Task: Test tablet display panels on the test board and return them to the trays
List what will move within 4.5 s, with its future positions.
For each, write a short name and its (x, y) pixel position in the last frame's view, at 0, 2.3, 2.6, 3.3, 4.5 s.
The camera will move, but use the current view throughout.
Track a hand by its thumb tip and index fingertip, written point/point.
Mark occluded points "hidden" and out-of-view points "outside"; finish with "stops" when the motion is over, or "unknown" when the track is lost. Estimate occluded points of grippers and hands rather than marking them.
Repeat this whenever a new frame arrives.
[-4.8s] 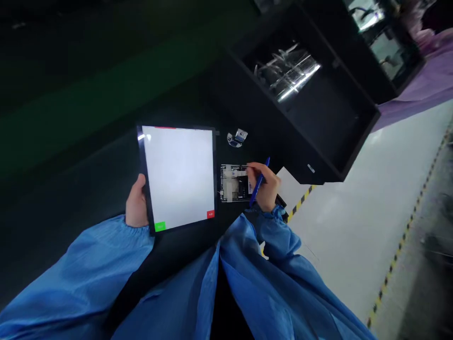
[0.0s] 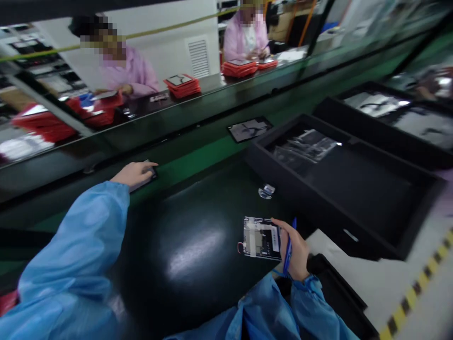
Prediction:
tablet display panel: (306, 148) hidden (197, 211) (203, 216) (206, 220)
blue pen: (290, 247) outside outside (220, 248) (227, 215)
black foam tray: (343, 181) outside (318, 293) stops
right hand: (285, 231)/(278, 221) (311, 332)/outside outside/(381, 330) (196, 235)/(204, 243) (215, 203)/(215, 204)

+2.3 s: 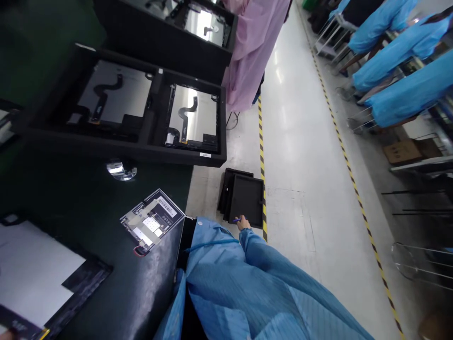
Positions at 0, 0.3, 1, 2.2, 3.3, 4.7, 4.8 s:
tablet display panel: hidden (23, 282) (41, 279) (55, 274) (52, 272) (48, 271) (49, 272)
blue pen: (237, 220) (256, 192) (97, 283) (64, 247) (145, 216) stops
test circuit board: (153, 220) (153, 220) (153, 220) (153, 220) (144, 217) (140, 219) (140, 219)
black foam tray: (247, 199) (222, 197) stops
right hand: (237, 211)/(241, 215) (256, 182)/(252, 181) (37, 321)/(72, 302) (17, 257)/(32, 251) (134, 217)/(124, 214) stops

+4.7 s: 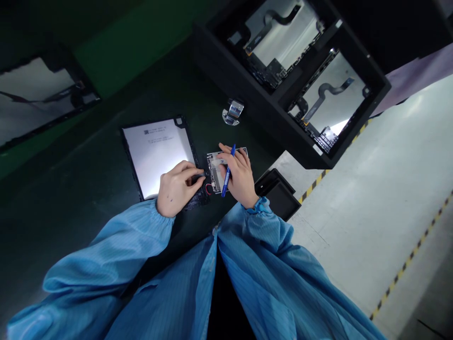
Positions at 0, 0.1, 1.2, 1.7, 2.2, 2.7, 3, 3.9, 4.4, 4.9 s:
tablet display panel: (161, 162) (161, 163) (165, 168) (205, 149) (171, 171) (165, 166) (166, 166) (169, 162) (181, 166) (188, 171)
blue pen: (228, 171) (230, 170) (213, 178) (249, 149) (222, 175) (246, 169) (246, 168) (206, 179) (228, 127) (229, 170)
test circuit board: (226, 170) (227, 170) (236, 170) (236, 170) (236, 170) (227, 172) (226, 171) (216, 175) stops
clear protective film: hidden hidden hidden hidden (171, 171) (165, 166) (166, 166) (169, 162) (181, 166) (160, 163)
left hand: (203, 176)/(204, 173) (203, 175)/(205, 173) (120, 197)/(123, 181) (157, 161)/(172, 137) (133, 160)/(157, 159) (124, 160)/(147, 159) (126, 160)/(148, 158) (129, 162)/(150, 157) (140, 168)/(161, 164) (146, 171)/(164, 165)
right hand: (222, 165)/(216, 159) (220, 166)/(217, 158) (206, 203)/(191, 152) (226, 158)/(224, 106) (199, 165)/(195, 139) (236, 157)/(234, 164) (238, 156)/(234, 160) (183, 176)/(202, 134) (201, 106)/(212, 106) (194, 165)/(207, 164)

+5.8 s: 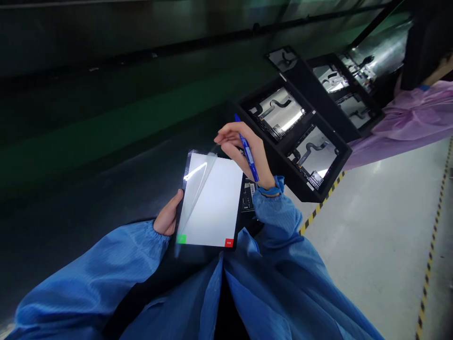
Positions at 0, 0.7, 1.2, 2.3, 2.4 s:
tablet display panel: (211, 201) (210, 200) hidden (197, 183) (197, 184)
blue pen: (247, 151) (240, 148) (235, 150) (202, 188) (206, 200)
clear protective film: (197, 194) (155, 168) (153, 162) (197, 183) (197, 184)
left hand: (185, 189)/(198, 189) (180, 184)/(189, 181) unknown
right hand: (218, 147)/(218, 135) (233, 141)/(222, 127) (227, 141)/(216, 138) (187, 211)/(187, 174) (191, 202)/(192, 192)

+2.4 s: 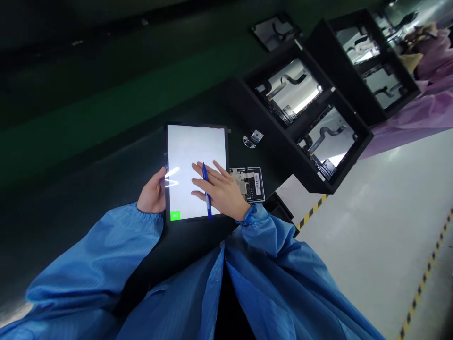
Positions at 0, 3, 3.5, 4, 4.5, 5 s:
tablet display panel: (197, 173) (148, 161) (25, 67) (74, 84) hidden hidden
blue pen: (207, 191) (257, 158) (356, 175) (346, 183) (338, 181) (340, 183)
clear protective film: (197, 173) (148, 161) hidden hidden hidden hidden
left hand: (166, 167)/(183, 166) (122, 158)/(129, 157) (75, 110)/(74, 96) (119, 120)/(122, 101) (315, 144)/(313, 135) (320, 139)/(315, 121)
right hand: (190, 192)/(192, 182) (252, 152)/(255, 134) (353, 166)/(366, 151) (336, 175)/(355, 168) (342, 176)/(359, 168) (341, 177)/(355, 169)

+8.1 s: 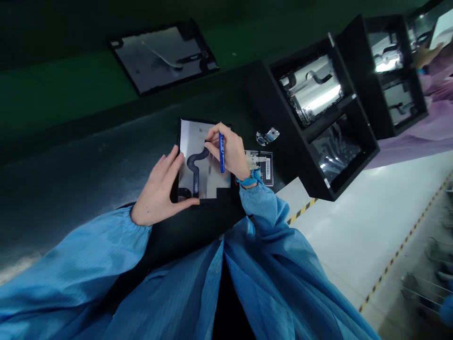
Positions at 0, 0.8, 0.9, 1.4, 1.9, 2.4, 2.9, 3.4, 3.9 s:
tablet display panel: (204, 162) (223, 168) (220, 167) (213, 163) (215, 162) stops
blue pen: (222, 153) (271, 173) (266, 165) (262, 188) (262, 188) (263, 188) (259, 184) stops
test circuit board: (258, 168) (258, 168) (252, 169) (249, 182) stops
left hand: (198, 195)/(186, 151) (235, 177)/(237, 171) (236, 175)/(234, 167) (235, 181)/(235, 178) (236, 181)/(236, 179) (235, 181)/(235, 179) (237, 181)/(236, 179) stops
right hand: (204, 142)/(211, 139) (245, 166)/(250, 160) (249, 158)/(251, 151) (254, 172)/(250, 164) (255, 172)/(249, 165) (255, 172)/(249, 165) (251, 174)/(248, 166) (249, 175)/(247, 167) (247, 176)/(247, 167)

